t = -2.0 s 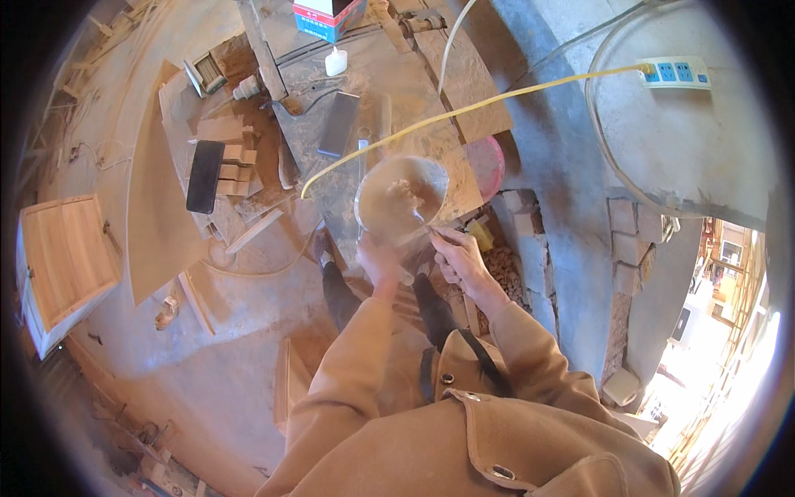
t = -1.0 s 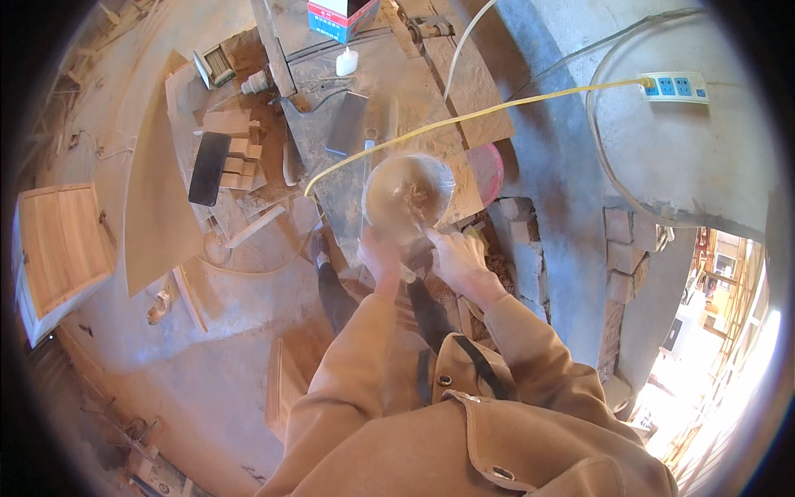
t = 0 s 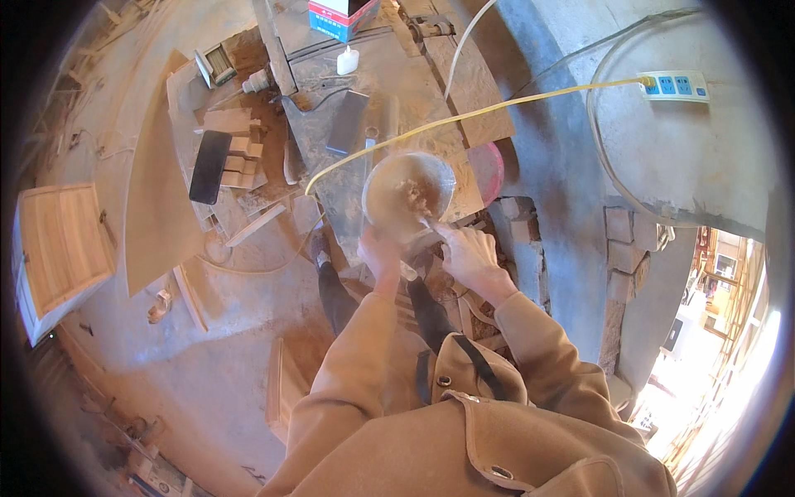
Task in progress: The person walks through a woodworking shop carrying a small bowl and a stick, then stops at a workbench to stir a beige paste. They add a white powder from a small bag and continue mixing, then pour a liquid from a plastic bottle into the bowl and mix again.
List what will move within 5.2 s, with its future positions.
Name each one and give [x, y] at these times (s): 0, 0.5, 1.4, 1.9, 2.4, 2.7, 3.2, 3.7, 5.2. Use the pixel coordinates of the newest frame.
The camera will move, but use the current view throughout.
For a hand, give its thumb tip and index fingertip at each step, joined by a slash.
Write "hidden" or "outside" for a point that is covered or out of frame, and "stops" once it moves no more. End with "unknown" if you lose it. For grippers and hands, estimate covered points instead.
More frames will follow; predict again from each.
round bowl of beige paste: [409, 195] [407, 193] [406, 193] [408, 173] stops
putty knife with wooden handle: [430, 227] [428, 231] [420, 233] [434, 222] [438, 218] [444, 209] [451, 200] stops
left hand: [383, 225]/[385, 229] [383, 228]/[383, 231] [387, 235]/[386, 237] [394, 211]/[395, 217] [400, 223]/[397, 227] [398, 265]/[399, 266] [361, 307]/[362, 309] [359, 329]/[356, 339] [358, 335]/[351, 333]
right hand: [451, 250]/[437, 223] [441, 251]/[431, 222] [430, 260]/[419, 232] [442, 237]/[438, 213] [446, 233]/[440, 210] [459, 219]/[449, 199] [482, 210]/[497, 182] [398, 305]/[400, 301] [395, 288]/[398, 278]

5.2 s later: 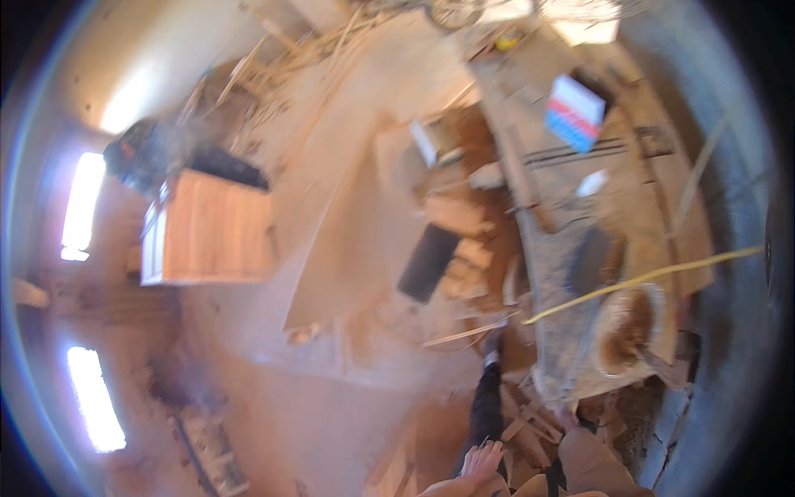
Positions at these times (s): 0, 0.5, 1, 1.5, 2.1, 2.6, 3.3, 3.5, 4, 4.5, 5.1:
plastic jug with red label: hidden [599, 426] [642, 438] [657, 443] [658, 435] [649, 430] [652, 415] [653, 412] [657, 408] [662, 408] [663, 406]
small round jug cap: hidden hidden hidden [645, 428] [578, 410] [519, 416] [495, 417] stops
left hand: [504, 452]/[498, 447] [582, 428]/[588, 416] [616, 430]/[632, 418] [632, 444]/[645, 433] [591, 418]/[578, 399] [531, 418]/[517, 411] [508, 416]/[494, 411] stops
right hand: [553, 410]/[559, 400] [588, 436]/[594, 422] [630, 456]/[644, 429] [651, 459]/[659, 445] [656, 449]/[663, 429] [657, 425]/[658, 406] [662, 381]/[662, 379] [663, 375]/[661, 370] [661, 366]/[662, 364] stops

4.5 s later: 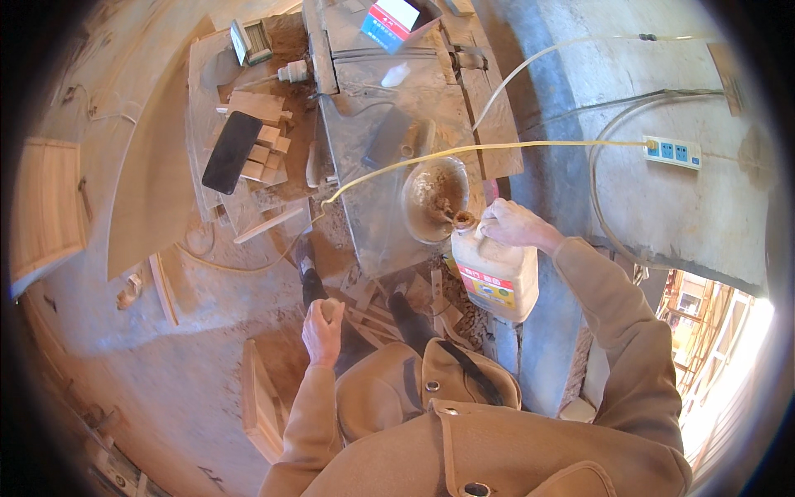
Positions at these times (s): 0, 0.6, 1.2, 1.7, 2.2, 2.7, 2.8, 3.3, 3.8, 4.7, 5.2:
plastic jug with red label: [494, 270] [496, 266] [495, 266] [496, 265] [494, 267] [491, 270] [490, 271] [492, 275] [484, 287] [452, 290] [457, 295]
small round jug cap: [329, 309] [328, 311] [330, 312] [331, 314] [335, 307] [357, 295] [368, 290] [458, 254] [461, 281] [416, 304] [415, 307]
left hand: [341, 305]/[326, 303] [341, 307]/[325, 306] [343, 307]/[326, 306] [343, 309]/[328, 308] [348, 303]/[331, 302] [371, 297]/[353, 289] [383, 292]/[365, 281] [467, 266]/[456, 235] [453, 296]/[455, 266] [427, 316]/[405, 295] [423, 321]/[405, 296]
right hand: [487, 227]/[485, 228] [485, 227]/[486, 228] [490, 227]/[491, 227] [492, 226]/[491, 228] [510, 252]/[505, 233] [510, 264]/[504, 241] [509, 272]/[505, 249] [504, 290]/[505, 271] [490, 311]/[486, 284] [461, 327]/[443, 306] [453, 325]/[443, 309]

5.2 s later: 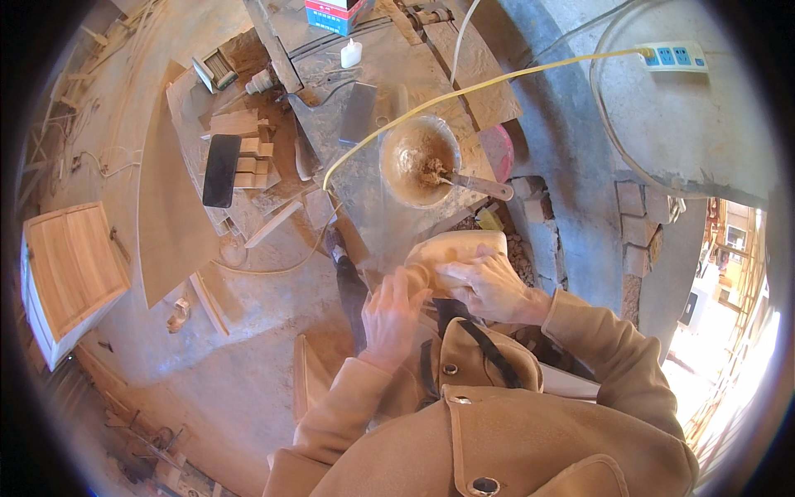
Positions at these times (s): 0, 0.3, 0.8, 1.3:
plastic jug with red label: [457, 258] [458, 266] [453, 264] [424, 277]
small round jug cap: [415, 277] [417, 278] [422, 286] [397, 294]
left hand: [427, 291]/[403, 268] [424, 295]/[406, 267] [437, 300]/[414, 276] [411, 309]/[389, 280]
right hand: [459, 290]/[444, 276] [457, 290]/[454, 283] [463, 296]/[450, 279] [434, 307]/[428, 288]

